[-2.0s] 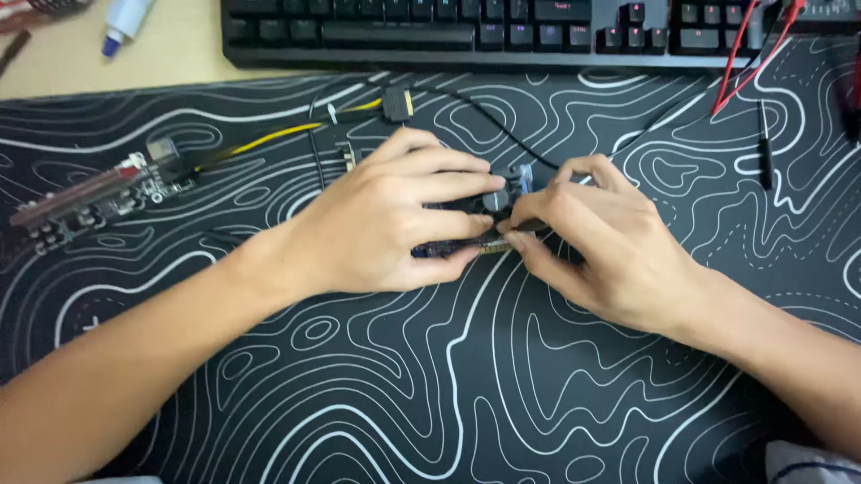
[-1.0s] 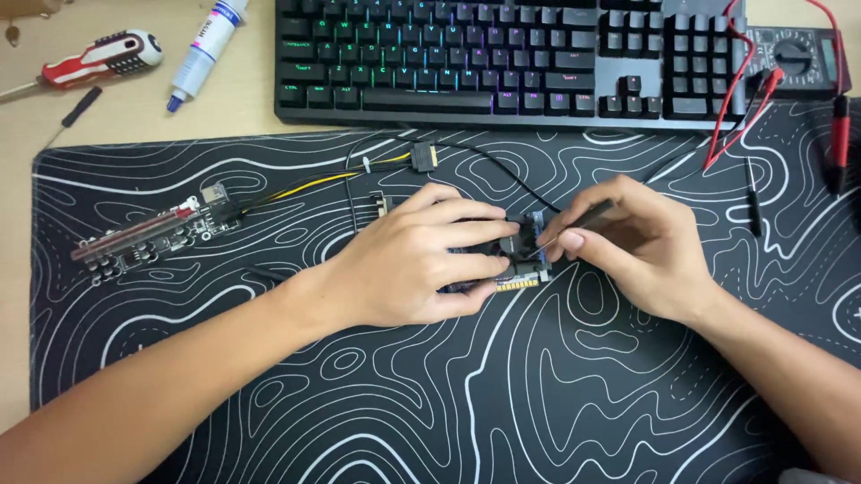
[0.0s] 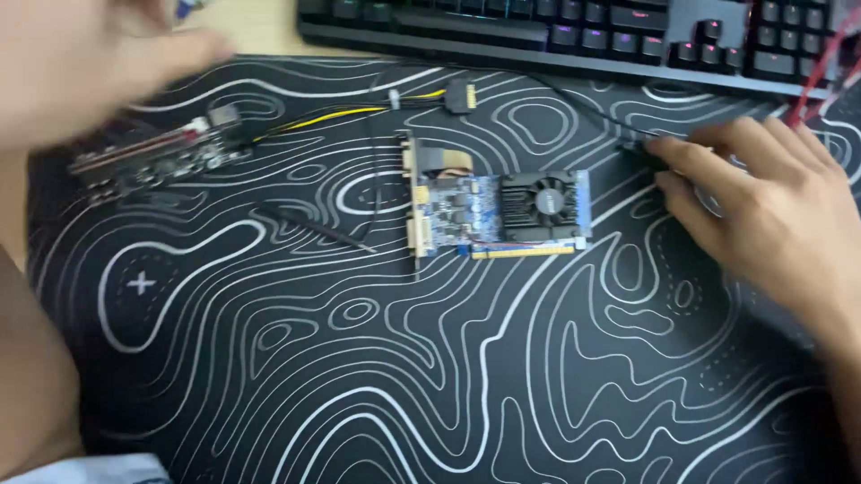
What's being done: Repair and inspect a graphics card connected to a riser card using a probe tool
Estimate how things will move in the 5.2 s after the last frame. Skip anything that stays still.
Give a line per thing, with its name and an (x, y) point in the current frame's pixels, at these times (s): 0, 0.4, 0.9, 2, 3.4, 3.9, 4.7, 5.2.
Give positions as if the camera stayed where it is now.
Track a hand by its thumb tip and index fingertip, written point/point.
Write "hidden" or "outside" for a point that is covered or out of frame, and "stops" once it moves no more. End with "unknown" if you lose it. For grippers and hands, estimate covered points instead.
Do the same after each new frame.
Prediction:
black riser card with red slot: (159, 155) (159, 155) (165, 138) (580, 249) (626, 219) (594, 259) (633, 203) (627, 200)
yellow and black power adapter cable: (357, 113) (357, 113) (357, 3) (736, 241) (787, 182) (758, 214) (824, 177) (811, 171)
thin black precision screwdriver: (643, 148) (675, 159) (644, 157) (664, 151) stops
left hand: (201, 80)/(162, 30) (222, 184)/(160, 129) (194, 173)/(209, 108) (605, 262)/(581, 166) (543, 325)/(605, 211) (536, 380)/(619, 227) (546, 234)/(565, 151) (557, 263)/(575, 161)
right hand: (663, 169)/(653, 143) (648, 175)/(678, 187) (669, 174)/(660, 159) (661, 290)/(595, 242) (738, 210)/(663, 235) (703, 244)/(633, 254) (775, 200)/(685, 239) (778, 194)/(679, 232)

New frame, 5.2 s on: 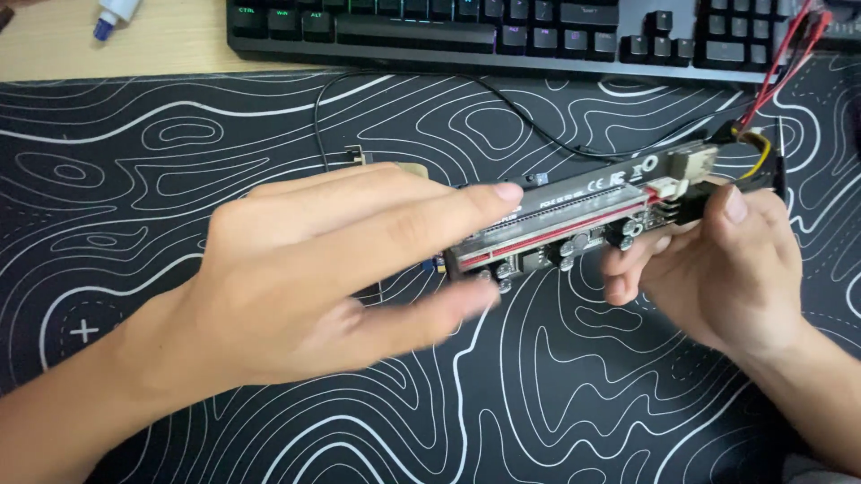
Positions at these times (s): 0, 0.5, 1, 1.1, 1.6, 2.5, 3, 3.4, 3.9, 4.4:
black riser card with red slot: (572, 222) (492, 219) (466, 200) (459, 205) (485, 234) (497, 242) (510, 262) (515, 259) (472, 201) (485, 215)
yellow and black power adapter cable: (760, 164) (714, 193) (760, 126) (764, 133) (777, 148) (733, 151) (642, 208) (697, 195) (661, 207) (732, 185)
left hand: (499, 299)/(506, 195) (484, 264)/(468, 175) (458, 232)/(438, 160) (460, 233)/(440, 163) (481, 265)/(475, 194) (491, 293)/(485, 198) (502, 314)/(493, 219) (497, 304)/(502, 217) (450, 244)/(447, 158) (461, 227)/(488, 180)
right hand: (723, 201)/(633, 240) (689, 213)/(622, 205) (721, 131)/(684, 89) (703, 138)/(672, 101) (668, 150)/(639, 146) (654, 168)/(624, 175) (604, 208)/(582, 166) (721, 149)/(707, 85) (821, 107)/(785, 128) (660, 219)/(629, 190)

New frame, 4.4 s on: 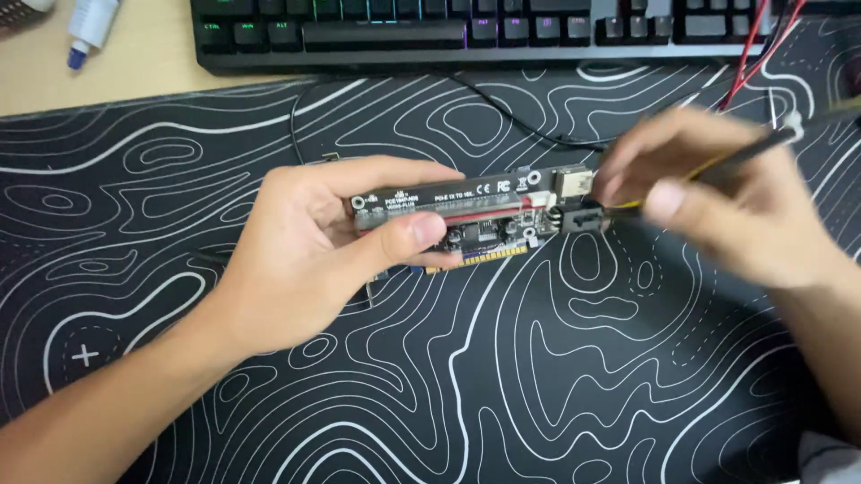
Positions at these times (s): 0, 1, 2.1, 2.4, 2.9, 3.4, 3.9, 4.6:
black riser card with red slot: (464, 215) (494, 302) (495, 311) (495, 307) (487, 287) (428, 243) (455, 277) (471, 304)
yellow and black power adapter cable: (720, 164) (727, 226) (690, 221) (704, 217) (719, 231) (644, 174) (673, 198) (669, 217)
left hand: (439, 229)/(466, 179) (477, 329)/(508, 322) (505, 323)/(514, 326) (505, 318)/(529, 308) (500, 302)/(521, 301) (438, 257)/(442, 278) (455, 311)/(433, 317) (450, 345)/(452, 308)
right hand: (648, 204)/(616, 176) (600, 293)/(637, 298) (584, 273)/(614, 297) (585, 272)/(617, 295) (604, 270)/(619, 289) (626, 332)/(626, 348) (573, 311)/(573, 276) (583, 339)/(569, 296)

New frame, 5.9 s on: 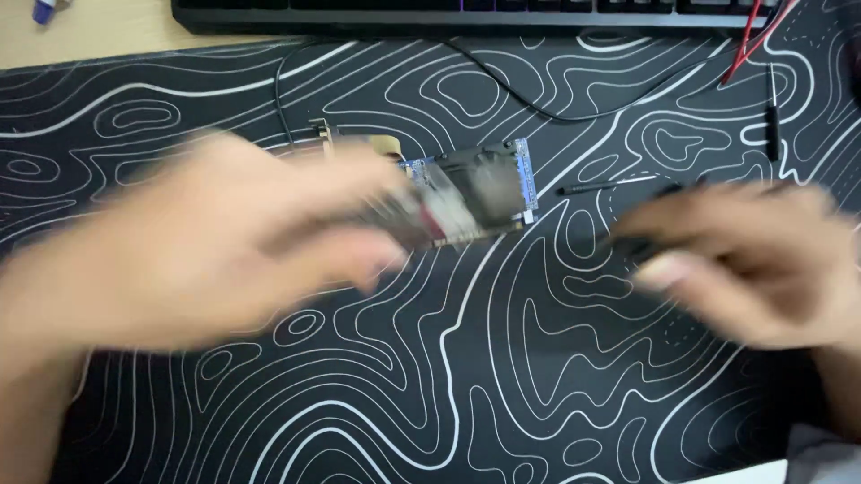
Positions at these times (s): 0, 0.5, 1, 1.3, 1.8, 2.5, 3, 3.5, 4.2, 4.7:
black riser card with red slot: (404, 218) (444, 232) (441, 236) (439, 247) (446, 260) (449, 241) (454, 232) (453, 238) (454, 240) (459, 243)
yellow and black power adapter cable: (646, 245) (592, 241) (578, 251) (578, 250) (687, 199) (615, 226) (613, 226) (602, 228) (593, 235) (590, 241)
left hand: (383, 255)/(386, 249) (438, 262)/(447, 231) (442, 269)/(451, 222) (441, 278)/(460, 225) (448, 288)/(462, 264) (459, 299)/(453, 210) (448, 278)/(445, 198) (454, 289)/(453, 196) (453, 293)/(450, 199) (453, 295)/(450, 203)
right hand: (649, 277)/(619, 231) (589, 265)/(575, 221) (574, 268)/(565, 224) (574, 268)/(565, 231) (564, 289)/(560, 257) (589, 239)/(585, 205) (576, 236)/(563, 204) (579, 246)/(559, 217) (575, 253)/(558, 221) (568, 265)/(555, 218)

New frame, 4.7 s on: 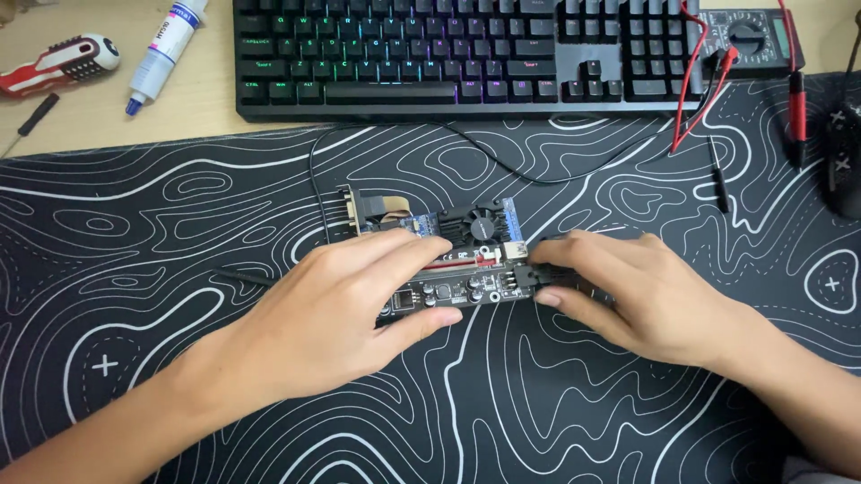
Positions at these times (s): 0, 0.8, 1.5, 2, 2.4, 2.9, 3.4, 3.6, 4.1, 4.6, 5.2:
black riser card with red slot: (455, 280) (482, 356) (463, 340) (471, 363) (470, 371) (475, 378) (473, 380) (470, 376) (470, 334) (472, 313) (474, 326)
yellow and black power adapter cable: (565, 277) (522, 330) (505, 339) (507, 338) (505, 345) (504, 353) (504, 355) (505, 349) (525, 326) (560, 317) (559, 328)
left hand: (450, 321)/(446, 245) (480, 331)/(426, 335) (484, 350)/(415, 332) (483, 338)/(416, 336) (488, 348)/(416, 346) (489, 357)/(418, 359) (490, 358)/(420, 358) (490, 351)/(419, 351) (494, 358)/(437, 309) (455, 275)/(422, 295) (470, 291)/(418, 313)
right hand: (548, 298)/(535, 258) (530, 339)/(536, 363) (515, 343)/(519, 381) (520, 338)/(518, 374) (512, 347)/(518, 380) (507, 360)/(540, 383) (507, 360)/(536, 384) (510, 353)/(527, 383) (534, 334)/(537, 356) (546, 339)/(533, 295) (550, 346)/(531, 304)

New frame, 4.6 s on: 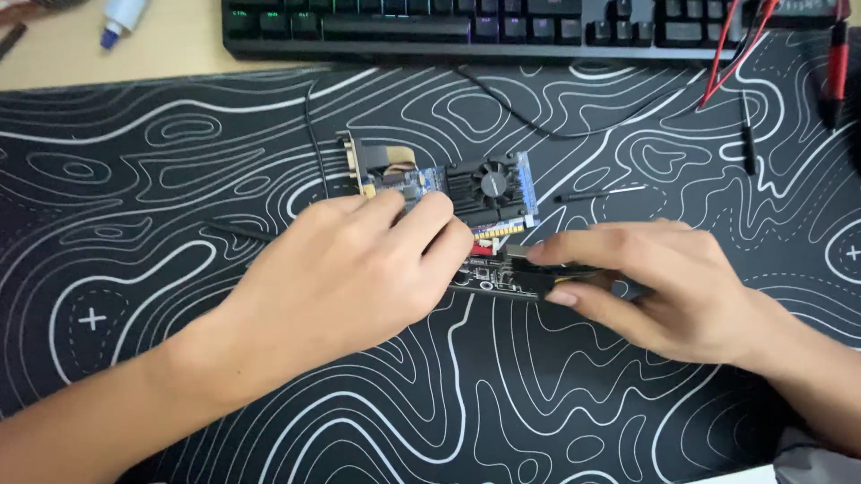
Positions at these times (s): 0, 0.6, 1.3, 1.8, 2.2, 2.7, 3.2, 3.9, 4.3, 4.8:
blue graphics card with black fan: (444, 191) (444, 191) (444, 191) (444, 202) (458, 198) (447, 155) (442, 166) (447, 165) stops
black riser card with red slot: (478, 272) (480, 285) (477, 297) (477, 299) (477, 295) (478, 274) (487, 223) (489, 213) stops
yellow and black power adapter cable: (572, 277) (570, 288) (593, 264) (593, 273) (592, 267) (593, 243) (602, 212) (599, 201) stops
left hand: (461, 231)/(424, 251) (476, 247)/(420, 270) (456, 237)/(405, 154) (390, 197)/(375, 146) (406, 185)/(403, 135) (394, 167)/(406, 102) (409, 180)/(420, 141) (410, 188)/(422, 145) (414, 196)/(429, 155) (417, 196)/(432, 157)
right hand: (555, 300)/(544, 253) (559, 308)/(541, 263) (574, 295)/(569, 267) (554, 308)/(541, 249) (550, 305)/(539, 246) (550, 281)/(540, 222) (560, 243)/(562, 177) (564, 233)/(570, 166) (564, 231)/(579, 163) (563, 231)/(579, 164)

